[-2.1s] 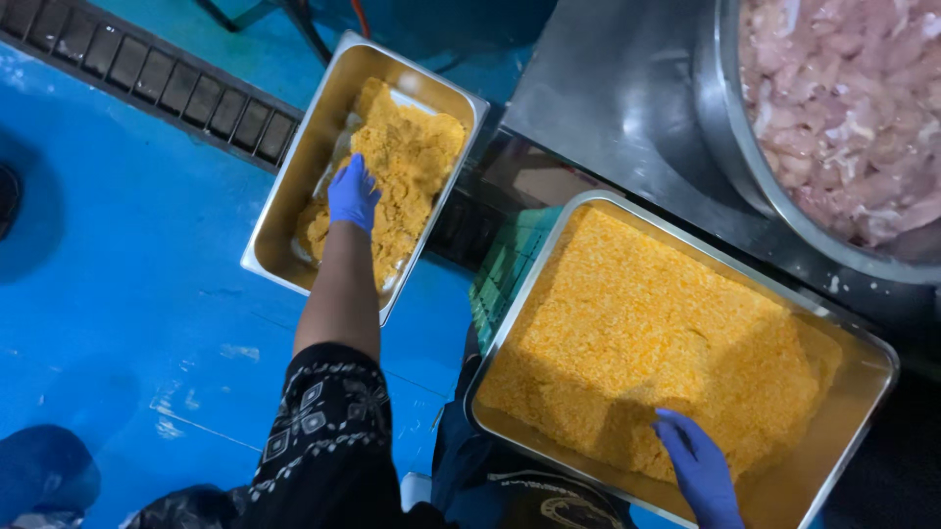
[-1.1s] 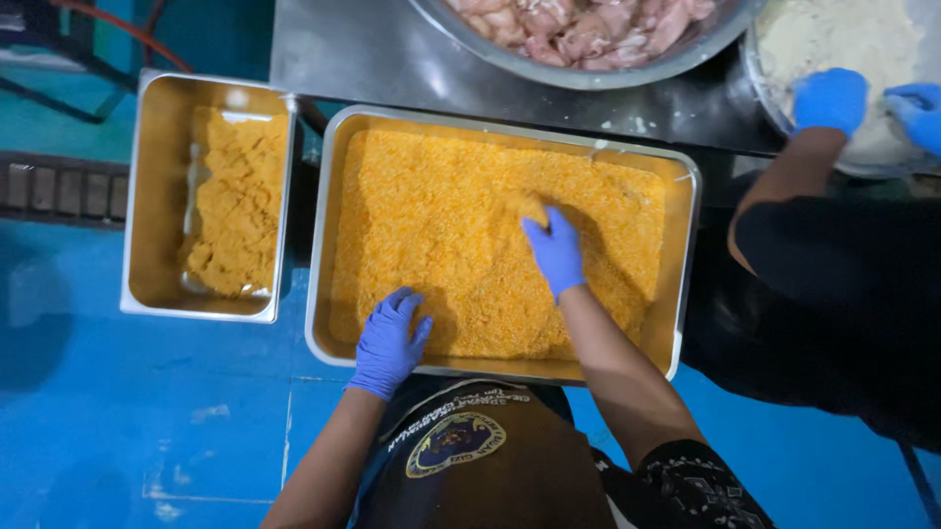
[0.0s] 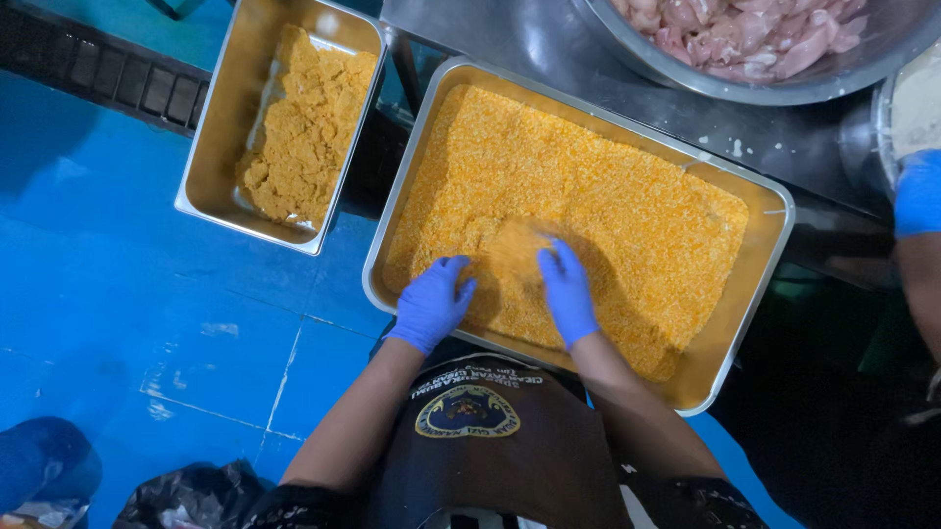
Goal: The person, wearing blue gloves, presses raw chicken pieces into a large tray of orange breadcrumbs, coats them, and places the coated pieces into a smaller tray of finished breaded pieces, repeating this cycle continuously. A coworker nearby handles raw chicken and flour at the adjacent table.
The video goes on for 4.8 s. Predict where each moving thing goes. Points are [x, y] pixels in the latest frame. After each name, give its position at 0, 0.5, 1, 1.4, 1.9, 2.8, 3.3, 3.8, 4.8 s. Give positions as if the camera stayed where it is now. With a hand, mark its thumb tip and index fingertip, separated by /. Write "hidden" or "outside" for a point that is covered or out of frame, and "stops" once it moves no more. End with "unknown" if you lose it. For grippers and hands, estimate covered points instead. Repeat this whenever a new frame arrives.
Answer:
breaded chicken piece: [496, 242] [493, 239] [491, 235] [489, 232] [492, 230] [526, 240] hidden hidden [506, 239]
left hand: [470, 285]/[464, 265] [455, 277]/[449, 260] [447, 277]/[445, 261] [450, 276]/[447, 261] [450, 277]/[447, 263] [453, 277]/[449, 265] [454, 278]/[450, 268] [455, 278]/[452, 269] [453, 205]/[486, 212]
right hand: [537, 256]/[540, 239] [464, 282]/[470, 225] [477, 283]/[490, 223] [494, 252]/[501, 241] [499, 253]/[503, 231] [489, 304]/[503, 253] [507, 284]/[537, 233] [509, 279]/[500, 234] [525, 236]/[530, 225]

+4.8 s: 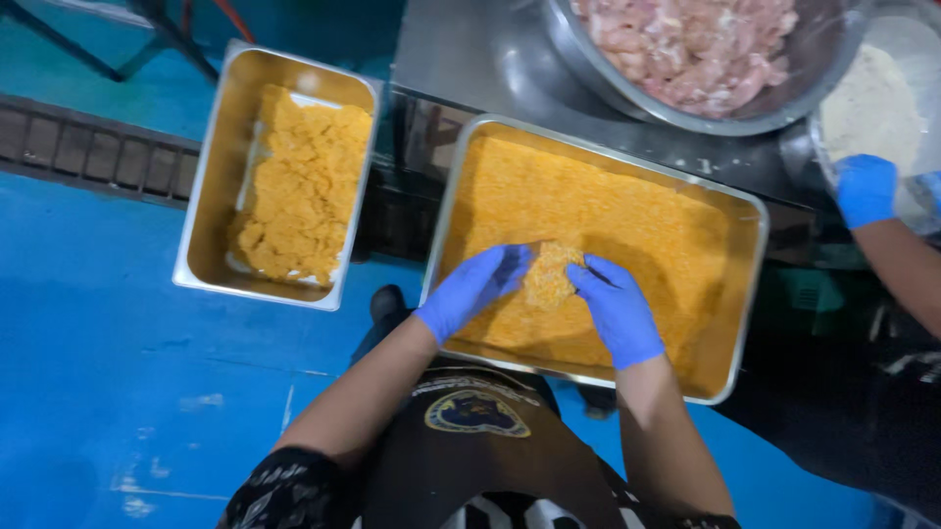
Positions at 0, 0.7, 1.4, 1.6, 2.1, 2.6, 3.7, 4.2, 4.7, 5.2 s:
breaded chicken piece: [551, 272] [276, 252] hidden hidden hidden hidden hidden hidden hidden hidden
breaded chicken piece: hidden hidden hidden hidden hidden [656, 255] [536, 264] [548, 260] [523, 262] [536, 264]
left hand: [498, 248]/[522, 250] [233, 225]/[265, 216] [310, 188]/[326, 189] [436, 243]/[445, 236] [491, 309]/[492, 284] [489, 300]/[491, 279] [523, 334]/[518, 307] [492, 327]/[490, 302] stops
right hand: [570, 268]/[565, 256] [540, 315]/[544, 306] [594, 304]/[601, 302] [659, 266]/[684, 257] [664, 237]/[701, 216] [671, 234]/[657, 230] [567, 310]/[563, 302] [513, 287]/[547, 249] [511, 281]/[518, 251] [543, 265]/[552, 248]

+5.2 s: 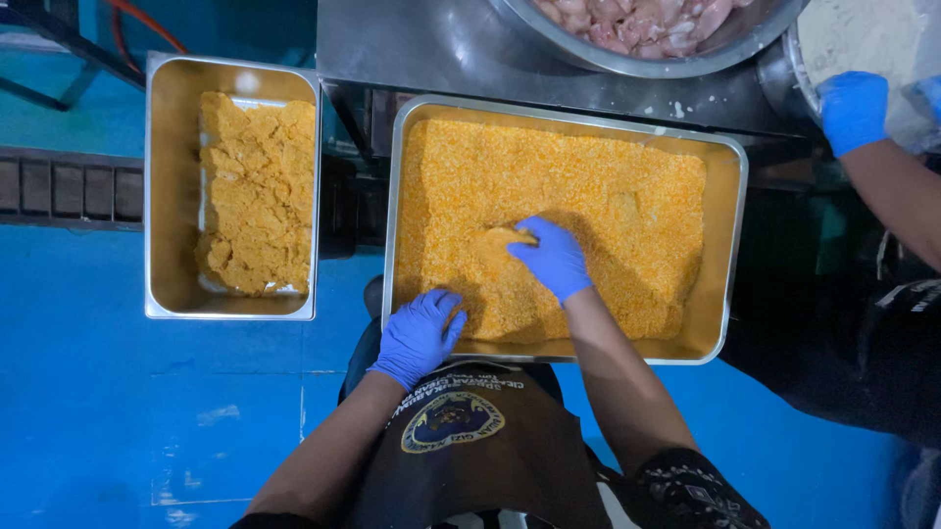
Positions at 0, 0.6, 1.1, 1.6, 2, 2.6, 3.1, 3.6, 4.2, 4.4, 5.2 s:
breaded chicken piece: [503, 247] [495, 247] [494, 251] [494, 255] [500, 253] [533, 248] [475, 263] [239, 238] [221, 129] hidden hidden
left hand: [462, 317]/[456, 299] [462, 318]/[456, 302] [460, 316]/[452, 310] [462, 318]/[453, 314] [462, 317]/[452, 314] [465, 315]/[460, 310] [459, 253]/[469, 252] [223, 237]/[236, 230] [250, 150]/[262, 146] [320, 202]/[329, 191] [458, 300]/[462, 282]
right hand: [508, 247]/[517, 227] [479, 306]/[498, 256] [452, 283]/[456, 232] [549, 261]/[559, 250] [492, 249]/[517, 222] [544, 249]/[560, 231] [513, 268]/[512, 244] [494, 282]/[487, 275] [543, 313]/[543, 304] [591, 278]/[603, 271] [638, 208]/[651, 195]

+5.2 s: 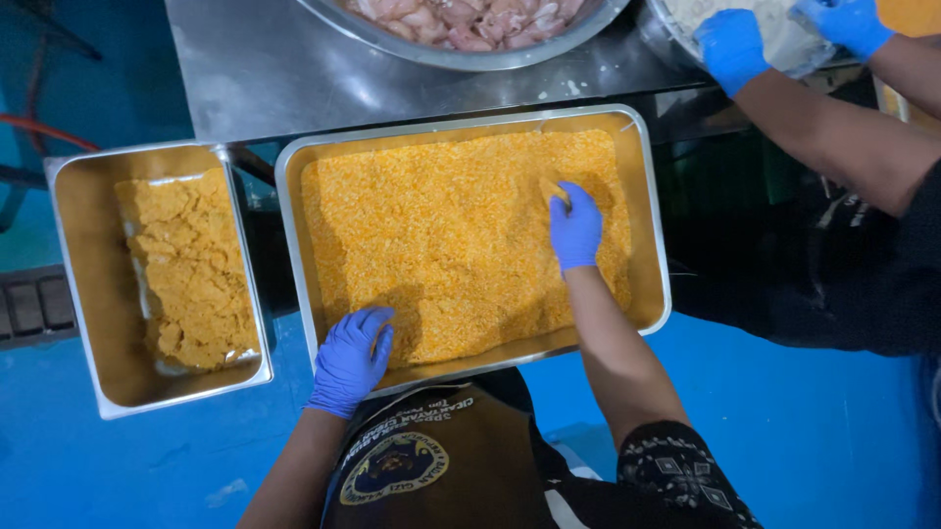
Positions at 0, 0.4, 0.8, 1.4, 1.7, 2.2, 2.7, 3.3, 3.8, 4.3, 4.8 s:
breaded chicken piece: [554, 193] [460, 255] [431, 268] [433, 267] [424, 271] [410, 280] [427, 280] [439, 238] stops
left hand: [388, 331]/[387, 311] [384, 338]/[383, 323] [414, 352]/[404, 335] [391, 357]/[385, 337] [390, 356]/[383, 347] [393, 355]/[383, 354] [392, 354]/[382, 353] [397, 355]/[390, 344] [424, 320]/[412, 286] [396, 342]/[389, 317] [397, 341]/[393, 323]
right hand: [552, 194]/[561, 179] [491, 250]/[489, 236] [472, 290]/[477, 283] [422, 288]/[437, 247] [401, 304]/[413, 258] [397, 299]/[397, 278] [437, 293]/[432, 254] [455, 266]/[473, 225] [454, 263]/[456, 242] [391, 284]/[400, 224] [444, 275]/[435, 228]

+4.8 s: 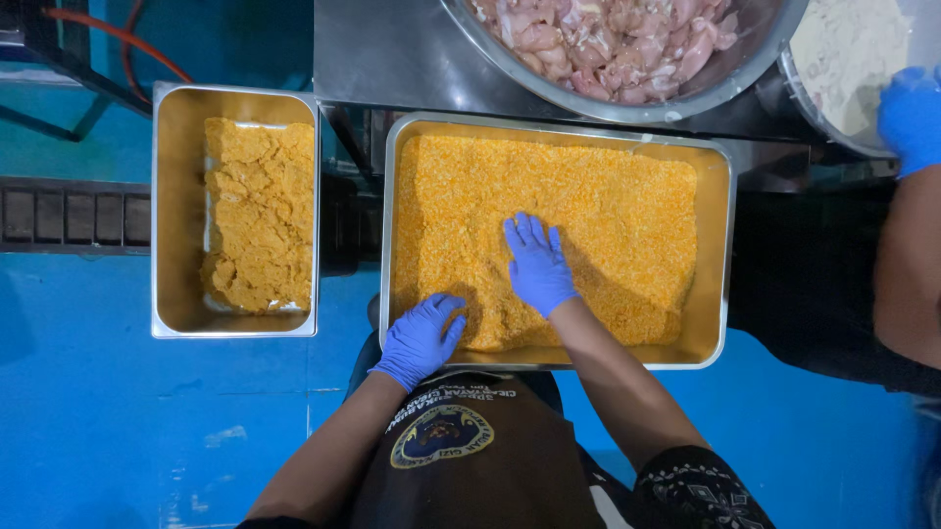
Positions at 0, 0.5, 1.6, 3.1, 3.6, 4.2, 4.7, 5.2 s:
breaded chicken piece: [512, 240] [497, 244] [513, 248] [464, 295] [464, 294] [521, 283] [524, 284] [312, 238]
left hand: [461, 321]/[460, 303] [461, 321]/[460, 304] [460, 320]/[459, 312] [441, 292]/[442, 269] [438, 297]/[441, 275] [469, 263]/[494, 257] [492, 283]/[507, 265] [246, 241]/[302, 216]
right hand: [509, 270]/[511, 223] [499, 279]/[514, 229] [506, 251]/[528, 222] [474, 315]/[487, 264] [476, 314]/[488, 264] [563, 258]/[519, 254] [572, 247]/[547, 250] [530, 264]/[511, 269]

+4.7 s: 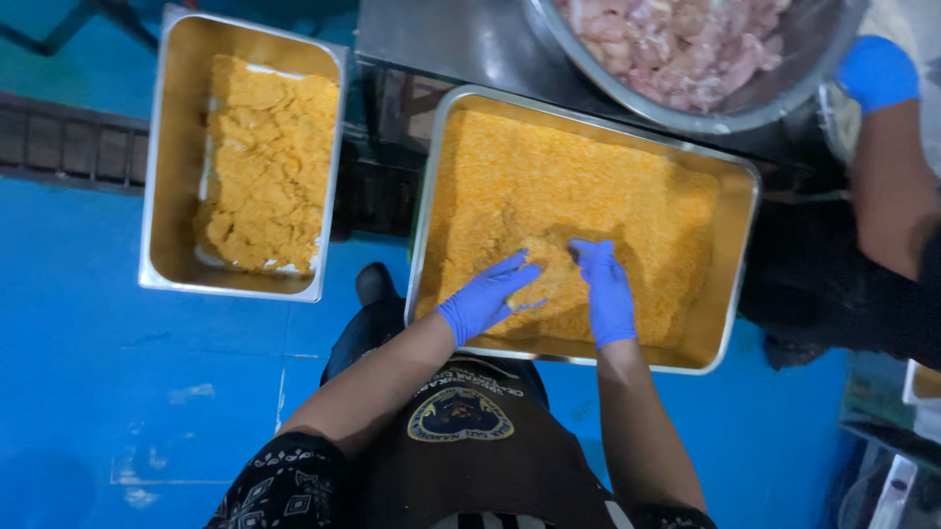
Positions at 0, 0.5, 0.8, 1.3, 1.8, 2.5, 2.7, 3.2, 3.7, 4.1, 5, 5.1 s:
breaded chicken piece: [547, 275] [345, 203] [266, 159] [205, 48] [237, 107] hidden hidden hidden hidden hidden hidden hidden
breaded chicken piece: hidden hidden hidden hidden hidden hidden hidden hidden hidden hidden [587, 218] [607, 232]
left hand: [522, 271]/[533, 254] [279, 198]/[337, 178] [203, 133]/[250, 132] [111, 22]/[191, 11] [189, 132]/[238, 152] [506, 233]/[486, 179] [532, 223]/[497, 177] [530, 237]/[522, 218] [525, 193]/[500, 164] [530, 217]/[515, 196] [485, 202]/[467, 170] [494, 213]/[476, 173]
right hand: [605, 245]/[574, 245] [561, 257]/[536, 259] [565, 282]/[541, 280] [590, 312]/[566, 311] [571, 298]/[556, 296] [652, 183]/[652, 187] [627, 188]/[609, 190] [624, 217]/[620, 211] [584, 161]/[576, 166] [573, 193]/[539, 205] [598, 230]/[600, 210] [620, 240]/[619, 224]

